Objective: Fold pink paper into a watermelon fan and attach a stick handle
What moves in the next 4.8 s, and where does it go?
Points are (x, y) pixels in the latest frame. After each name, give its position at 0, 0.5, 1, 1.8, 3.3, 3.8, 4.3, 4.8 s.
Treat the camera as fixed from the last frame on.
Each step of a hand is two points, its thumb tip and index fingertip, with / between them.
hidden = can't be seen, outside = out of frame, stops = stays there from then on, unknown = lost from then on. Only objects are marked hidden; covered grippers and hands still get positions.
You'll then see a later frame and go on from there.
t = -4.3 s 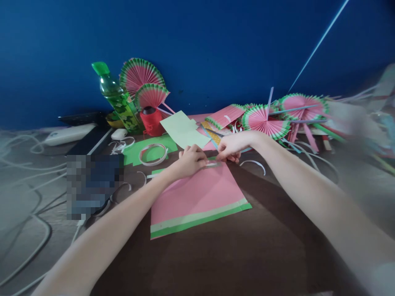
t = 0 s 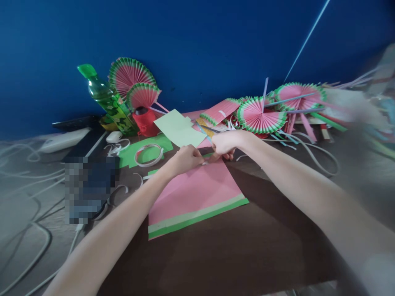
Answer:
left hand: (204, 162)/(203, 166) (205, 162)/(201, 167) (203, 161)/(201, 165) (198, 161)/(191, 160) (200, 166)/(200, 166) stops
right hand: (208, 167)/(221, 160) (207, 168)/(220, 160) (208, 168)/(220, 160) (207, 168)/(221, 160) (211, 161)/(205, 157) (214, 160)/(206, 160) (204, 164)/(205, 159) (206, 162)/(207, 157)

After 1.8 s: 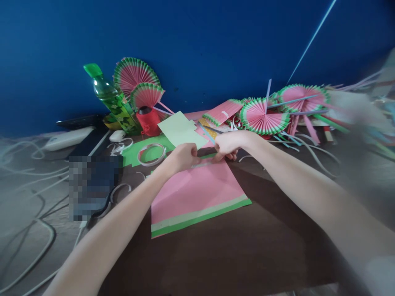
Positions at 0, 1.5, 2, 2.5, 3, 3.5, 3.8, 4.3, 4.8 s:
left hand: (201, 161)/(194, 160) (203, 166)/(202, 166) (204, 163)/(202, 163) (203, 166)/(202, 164) (202, 164)/(201, 165) (202, 164)/(201, 164) (202, 163)/(201, 164) (202, 159)/(205, 163) (198, 155)/(203, 159)
right hand: (210, 167)/(224, 160) (214, 161)/(208, 157) (217, 160)/(209, 160) (207, 164)/(207, 159) (209, 162)/(210, 157) (210, 157)/(210, 154) (210, 157)/(214, 155) (205, 145)/(208, 141) (207, 147)/(203, 147)

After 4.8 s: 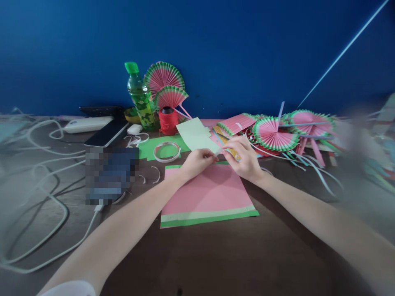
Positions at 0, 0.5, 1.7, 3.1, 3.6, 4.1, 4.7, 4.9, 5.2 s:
narrow pale green paper strip: (197, 173) (198, 174) (200, 185) (198, 175) stops
left hand: (214, 158)/(217, 162) (215, 159)/(219, 161) (216, 157)/(216, 163) (216, 157)/(219, 150) (214, 158)/(220, 152) (215, 156)/(218, 151) (214, 156)/(218, 151) (215, 157)/(219, 153) (216, 157)/(220, 156)
right hand: (225, 152)/(221, 151) (220, 155)/(215, 157) (219, 157)/(214, 159) (238, 141)/(228, 142) (234, 139)/(227, 144) (243, 136)/(237, 134) (230, 141)/(224, 142) (227, 140)/(223, 148) (222, 145)/(222, 149)

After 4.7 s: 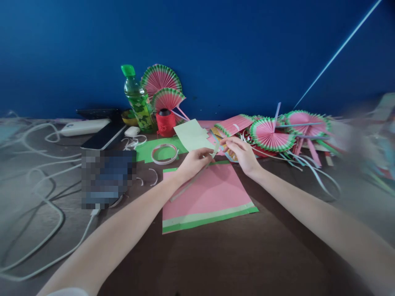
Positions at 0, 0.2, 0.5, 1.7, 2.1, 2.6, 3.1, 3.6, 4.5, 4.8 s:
narrow pale green paper strip: (197, 177) (197, 177) (198, 175) (219, 155) (216, 153) (213, 155) (211, 155) (211, 155) (204, 156) (207, 153)
left hand: (211, 158)/(216, 153) (212, 159)/(217, 154) (213, 159)/(218, 158) (217, 162)/(217, 166) (213, 159)/(218, 160) (212, 159)/(218, 158) (212, 158)/(217, 162) (213, 158)/(216, 164) (210, 147)/(215, 152) (210, 153)/(211, 147)
right hand: (227, 142)/(221, 144) (224, 142)/(220, 150) (220, 147)/(219, 150) (244, 127)/(243, 137) (256, 122)/(252, 127) (219, 151)/(215, 153) (218, 155)/(214, 157) (220, 154)/(215, 156) (253, 135)/(250, 131) (244, 134)/(238, 139)

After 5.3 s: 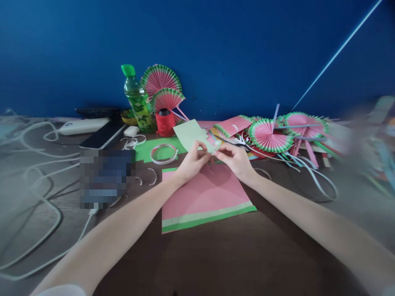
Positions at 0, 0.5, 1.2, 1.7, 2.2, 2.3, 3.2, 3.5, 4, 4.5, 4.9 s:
left hand: (212, 154)/(205, 151) (211, 155)/(207, 152) (211, 156)/(209, 160) (211, 156)/(210, 161) (210, 156)/(211, 159) (211, 156)/(210, 160) (208, 158)/(210, 161) (208, 156)/(210, 158) (207, 156)/(209, 159) (209, 157)/(212, 159) (210, 156)/(212, 160)

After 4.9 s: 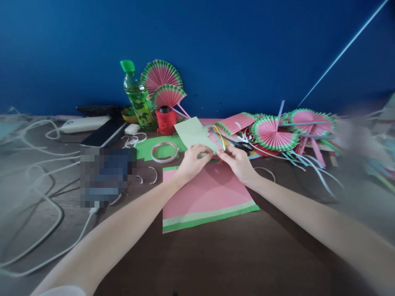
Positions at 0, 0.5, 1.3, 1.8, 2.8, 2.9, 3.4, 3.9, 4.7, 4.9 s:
narrow pale green paper strip: (223, 148) (223, 148) (229, 144) (229, 143) (214, 153) (210, 156) (199, 159) (198, 161) (203, 174) (201, 171)
left hand: (211, 154)/(214, 159) (210, 156)/(214, 159) (188, 138)/(189, 141) (166, 126)/(166, 135) (180, 160)/(182, 164) (178, 161)/(179, 164) (173, 159)/(175, 162) (172, 162)/(174, 164) (176, 174)/(175, 175) (175, 174)/(176, 173)
right hand: (218, 152)/(218, 157) (218, 153)/(217, 157) (224, 147)/(224, 149) (221, 149)/(221, 149) (221, 153)/(215, 149) (224, 145)/(217, 149) (219, 160)/(217, 156) (219, 165)/(217, 161) (229, 175)/(228, 175) (222, 170)/(226, 171)

